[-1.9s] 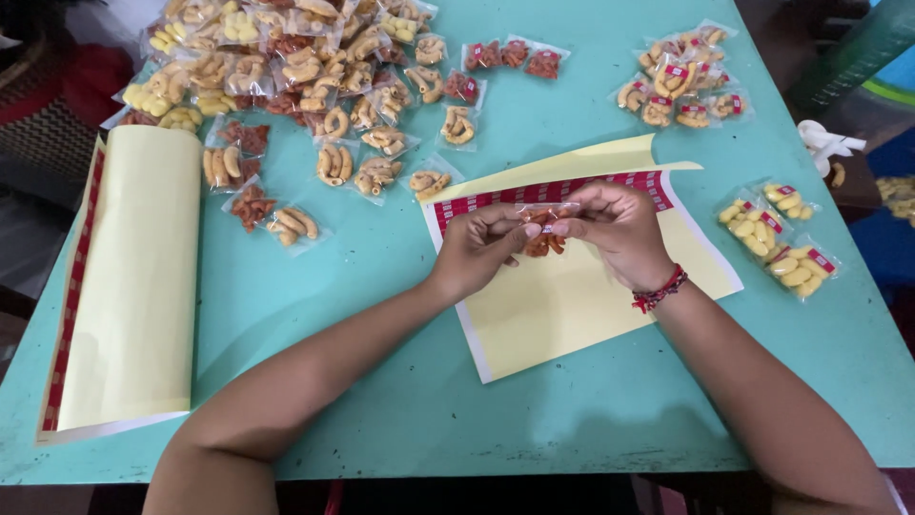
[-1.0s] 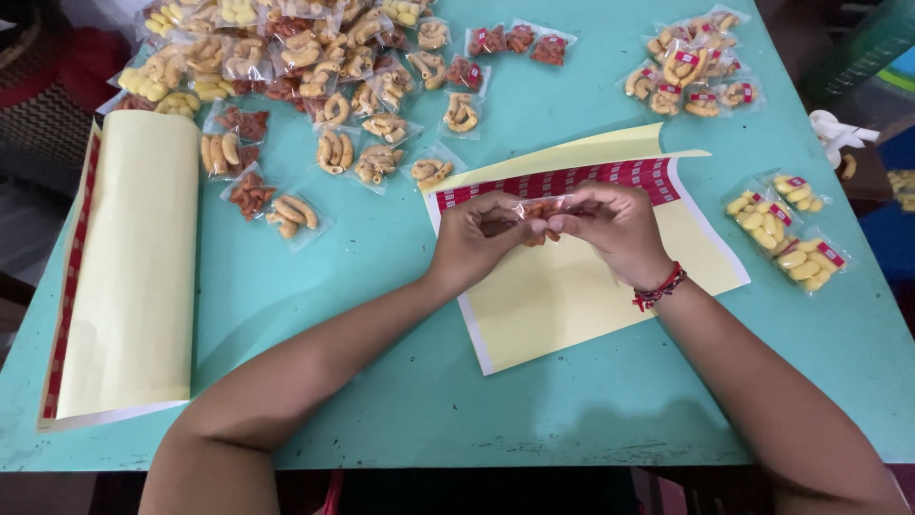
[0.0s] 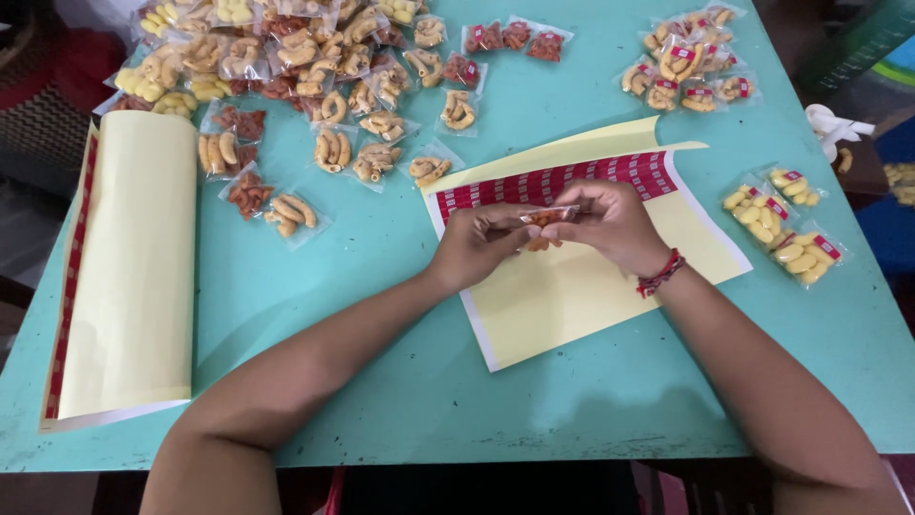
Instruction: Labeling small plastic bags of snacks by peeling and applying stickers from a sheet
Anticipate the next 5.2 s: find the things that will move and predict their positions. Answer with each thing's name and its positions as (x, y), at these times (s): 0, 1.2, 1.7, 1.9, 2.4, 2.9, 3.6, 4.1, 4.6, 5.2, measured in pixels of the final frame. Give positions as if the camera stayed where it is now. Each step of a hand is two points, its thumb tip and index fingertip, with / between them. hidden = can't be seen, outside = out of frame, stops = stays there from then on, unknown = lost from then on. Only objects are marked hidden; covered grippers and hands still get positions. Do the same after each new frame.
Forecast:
small bag of red-brown snacks: (545, 226) (544, 226) (538, 226) (540, 230) (575, 223) (528, 44) hidden hidden (571, 55) (571, 55)
small bag of tan curled snacks: (457, 110) (457, 110) (457, 110) (457, 110) (457, 110) (457, 110) (457, 110) (457, 110) (450, 98) (346, 140)
yellow sheet with red stickers: (586, 257) (586, 257) (586, 257) (586, 257) (586, 257) (571, 246) (567, 247) (562, 240) (557, 240) (552, 248)
small bag of red-brown snacks: (462, 72) (462, 72) (462, 72) (462, 72) (462, 72) (462, 72) (482, 50) (523, 36) (529, 42) (529, 42)
small bag of red-brown snacks: (483, 37) (483, 37) (483, 37) (483, 37) (483, 37) (483, 37) (479, 31) (517, 13) (523, 18) (523, 18)
small bag of red-brown snacks: (546, 46) (546, 46) (546, 46) (546, 46) (546, 46) (550, 39) (553, 33) (591, 18) stops
left hand: (539, 231)/(543, 207) (535, 224)/(538, 203) (541, 230)/(539, 213) (542, 227)/(543, 212) (513, 219)/(545, 213) (553, 292)/(565, 272) (551, 289)/(559, 261) (544, 288)/(553, 258) (548, 288)/(553, 262) (534, 265)/(549, 261)
right hand: (548, 235)/(551, 219) (564, 223)/(552, 210) (542, 233)/(541, 215) (551, 235)/(551, 218) (597, 226)/(582, 202) (538, 35)/(534, 15) (465, 59)/(466, 27) (513, 32)/outside (456, 117)/(432, 97) (454, 135)/(450, 134)

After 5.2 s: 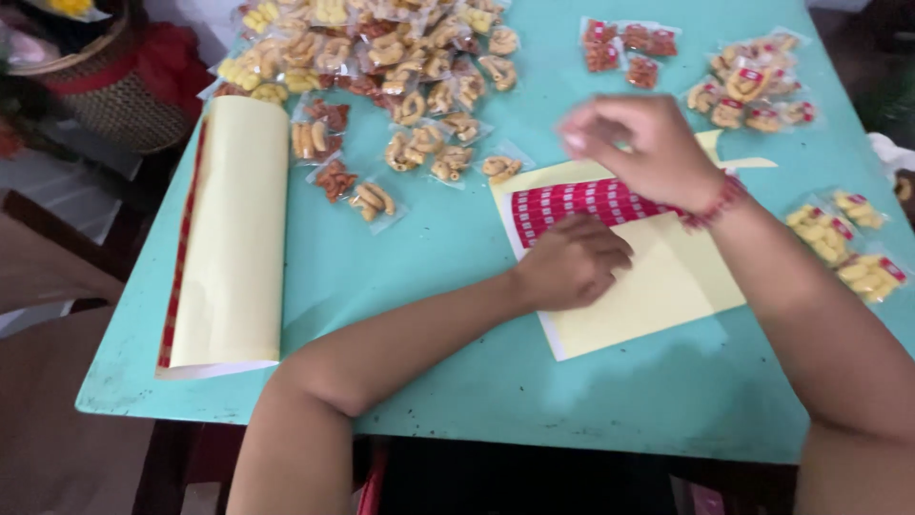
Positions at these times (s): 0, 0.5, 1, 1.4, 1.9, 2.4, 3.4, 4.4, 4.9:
small bag of tan curled snacks: (426, 139) (426, 139) (426, 139) (426, 139) (426, 139) (426, 139) (426, 139) (426, 139) (455, 139)
yellow sheet with red stickers: (633, 255) (634, 247) (628, 244) (627, 245) (626, 244) (639, 245) (662, 258) stops
small red label sticker: hidden hidden hidden hidden (697, 209) (715, 201) (628, 243) (644, 264) (659, 215)
left hand: (616, 269)/(628, 266) (595, 262)/(596, 220) (599, 262)/(601, 220) (599, 262)/(603, 221) (599, 259)/(603, 218) (598, 241)/(604, 219) (625, 243)/(623, 232) (658, 270)/(642, 274) (518, 154)/(478, 138)
right hand: (568, 138)/(559, 137) (693, 226)/(699, 215) (694, 223)/(702, 215) (694, 223)/(701, 216) (705, 211)/(702, 204) (740, 192)/(729, 193) (639, 240)/(633, 247) (644, 255)/(639, 262) (678, 210)/(676, 207)

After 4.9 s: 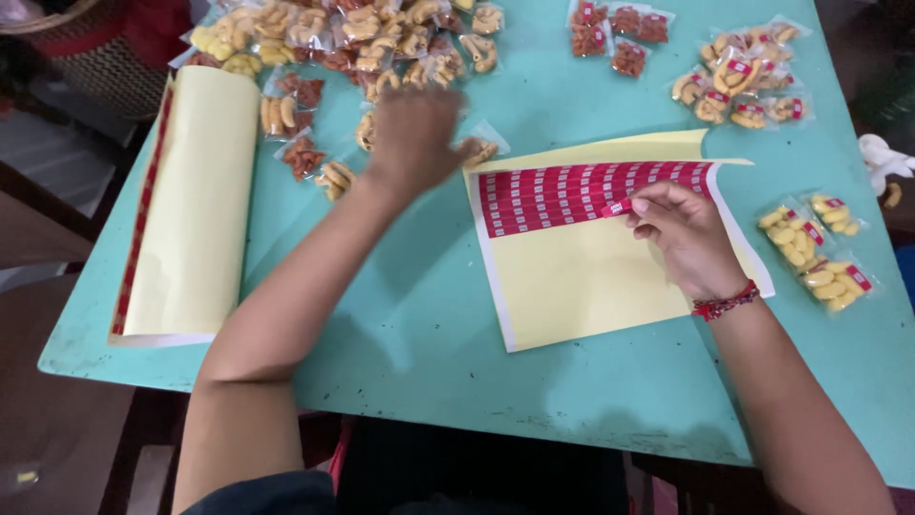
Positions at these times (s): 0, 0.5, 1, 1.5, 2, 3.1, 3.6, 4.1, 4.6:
small bag of tan curled snacks: (423, 120) (454, 122) (494, 124) (516, 157) (547, 197) (573, 227) stops
small red label sticker: (618, 207) (614, 209) (617, 210) (610, 216) (608, 222) (584, 225) (579, 228) stops
left hand: (480, 138)/(441, 119) (406, 111)/(384, 128) (501, 106)/(505, 125) (529, 162)/(529, 142) (555, 178)/(562, 182) (566, 232)/(592, 200) (556, 237)/(589, 201) stops
right hand: (636, 204)/(634, 200) (634, 206)/(629, 204) (638, 209)/(631, 203) (632, 213)/(626, 209) (632, 223)/(627, 217) (598, 220)/(601, 217) (594, 224)/(596, 221) (587, 228)/(593, 223) (587, 228)/(593, 227)

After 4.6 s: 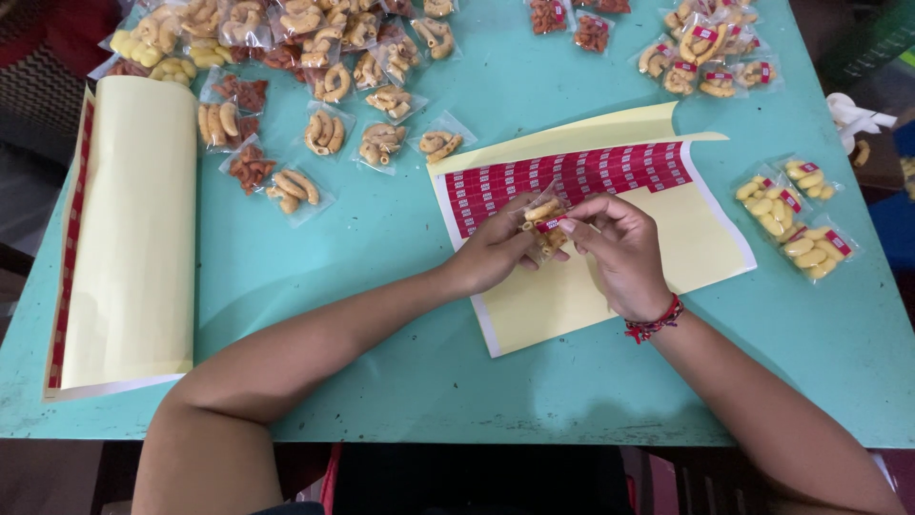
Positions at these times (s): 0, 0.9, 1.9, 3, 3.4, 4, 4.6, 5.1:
small bag of tan curled snacks: (543, 225) (544, 225) (546, 224) (560, 247) (569, 251) (572, 258) (570, 245) (571, 233)
small red label sticker: (549, 225) (549, 225) (549, 230) (562, 245) (567, 250) (570, 259) (568, 246) hidden
left hand: (533, 238)/(562, 198) (553, 238)/(565, 203) (561, 236)/(569, 197) (564, 248)/(570, 244) (564, 249)/(568, 255) (563, 256)/(573, 265) (552, 252)/(561, 235) (551, 237)/(559, 217)
right hand: (562, 223)/(568, 221) (561, 223)/(568, 223) (554, 225)/(563, 220) (562, 227)/(568, 256) (568, 233)/(571, 264) (574, 241)/(581, 276) (580, 235)/(577, 250) (573, 238)/(579, 237)

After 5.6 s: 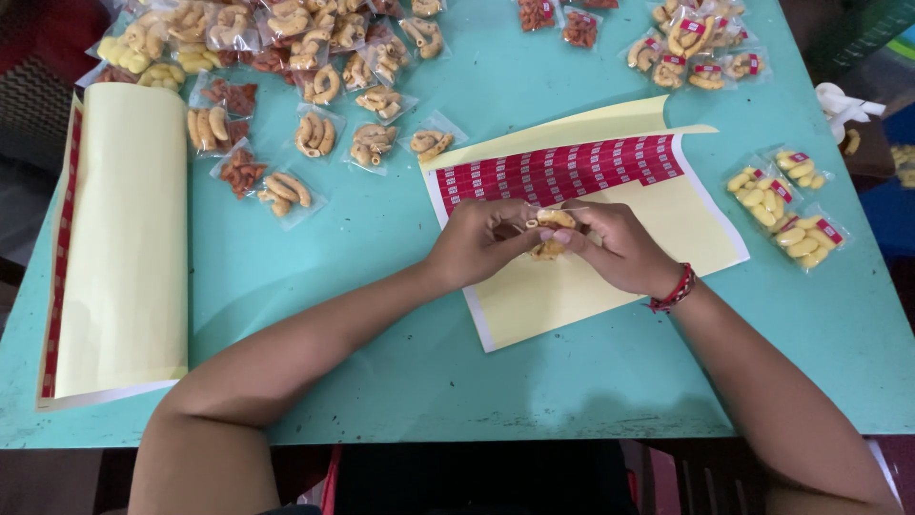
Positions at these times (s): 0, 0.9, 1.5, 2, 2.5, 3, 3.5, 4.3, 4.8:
small bag of tan curled snacks: (552, 233) (558, 242) (555, 240) (732, 40) (736, 16) (718, 54) stops
yellow sheet with red stickers: (585, 239) (585, 239) (585, 239) (583, 240) (585, 237) (582, 229) (580, 220) stops
small red label sticker: hidden (557, 239) (555, 240) (736, 31) hidden hidden hidden hidden hidden
left hand: (547, 233)/(547, 224) (546, 245)/(555, 233) (540, 242)/(554, 230) (537, 248)/(541, 230) (535, 247)/(539, 223) (526, 232)/(526, 180) (534, 252)/(525, 181) stops
right hand: (553, 226)/(556, 241) (572, 233)/(557, 247) (573, 235)/(549, 242) (750, 49)/(733, 59) outside/(761, 21) (638, 174)/(659, 189) (655, 186)/(661, 181) (654, 184)/(659, 175) (665, 172)/(660, 170)

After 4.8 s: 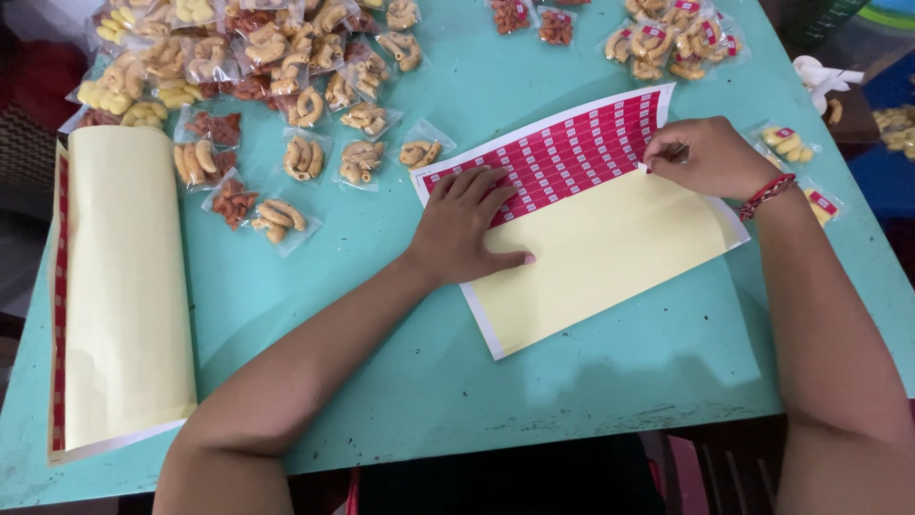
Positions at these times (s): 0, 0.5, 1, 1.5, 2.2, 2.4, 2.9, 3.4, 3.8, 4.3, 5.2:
small red label sticker: (643, 167) (657, 158) (541, 196) (526, 204) (525, 215) (525, 214) (525, 214) (523, 214) (522, 213) (526, 203) (562, 156)
small bag of red-brown snacks: (214, 126) (214, 126) (214, 126) (214, 126) hidden hidden hidden (285, 72) (330, 80) (416, 127) (541, 247)
left hand: (529, 259)/(514, 189) (530, 258)/(514, 189) (533, 224)/(510, 191) (535, 230)/(511, 184) (274, 151)/(228, 111) (274, 142)/(207, 101) (288, 127)/(234, 120) (328, 82)/(261, 21) (363, 93)/(328, 43) (417, 118)/(409, 91) (552, 244)/(551, 234)
right hand: (651, 165)/(646, 163) (663, 151)/(665, 153) (556, 191)/(552, 186) (540, 199)/(536, 199) (539, 206)/(535, 209) (541, 206)/(536, 209) (537, 206)/(534, 209) (536, 206)/(531, 209) (536, 206)/(531, 208) (542, 195)/(539, 198) (579, 156)/(576, 154)

